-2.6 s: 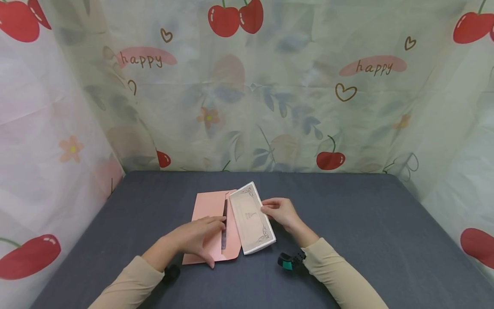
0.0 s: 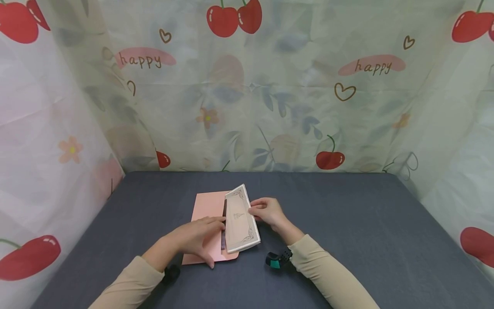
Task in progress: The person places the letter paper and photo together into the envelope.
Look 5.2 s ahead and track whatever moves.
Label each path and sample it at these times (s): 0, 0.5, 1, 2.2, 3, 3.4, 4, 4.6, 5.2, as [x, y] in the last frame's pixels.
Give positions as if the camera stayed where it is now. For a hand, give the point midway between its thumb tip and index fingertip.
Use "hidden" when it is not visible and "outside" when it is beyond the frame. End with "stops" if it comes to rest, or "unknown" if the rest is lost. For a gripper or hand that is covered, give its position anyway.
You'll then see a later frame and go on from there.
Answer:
folded cream letter paper with ornate border: [241, 219] [238, 220] [236, 221] [233, 221] stops
right hand: [250, 206] [247, 209] [245, 211] [242, 210] [240, 211] [239, 211] stops

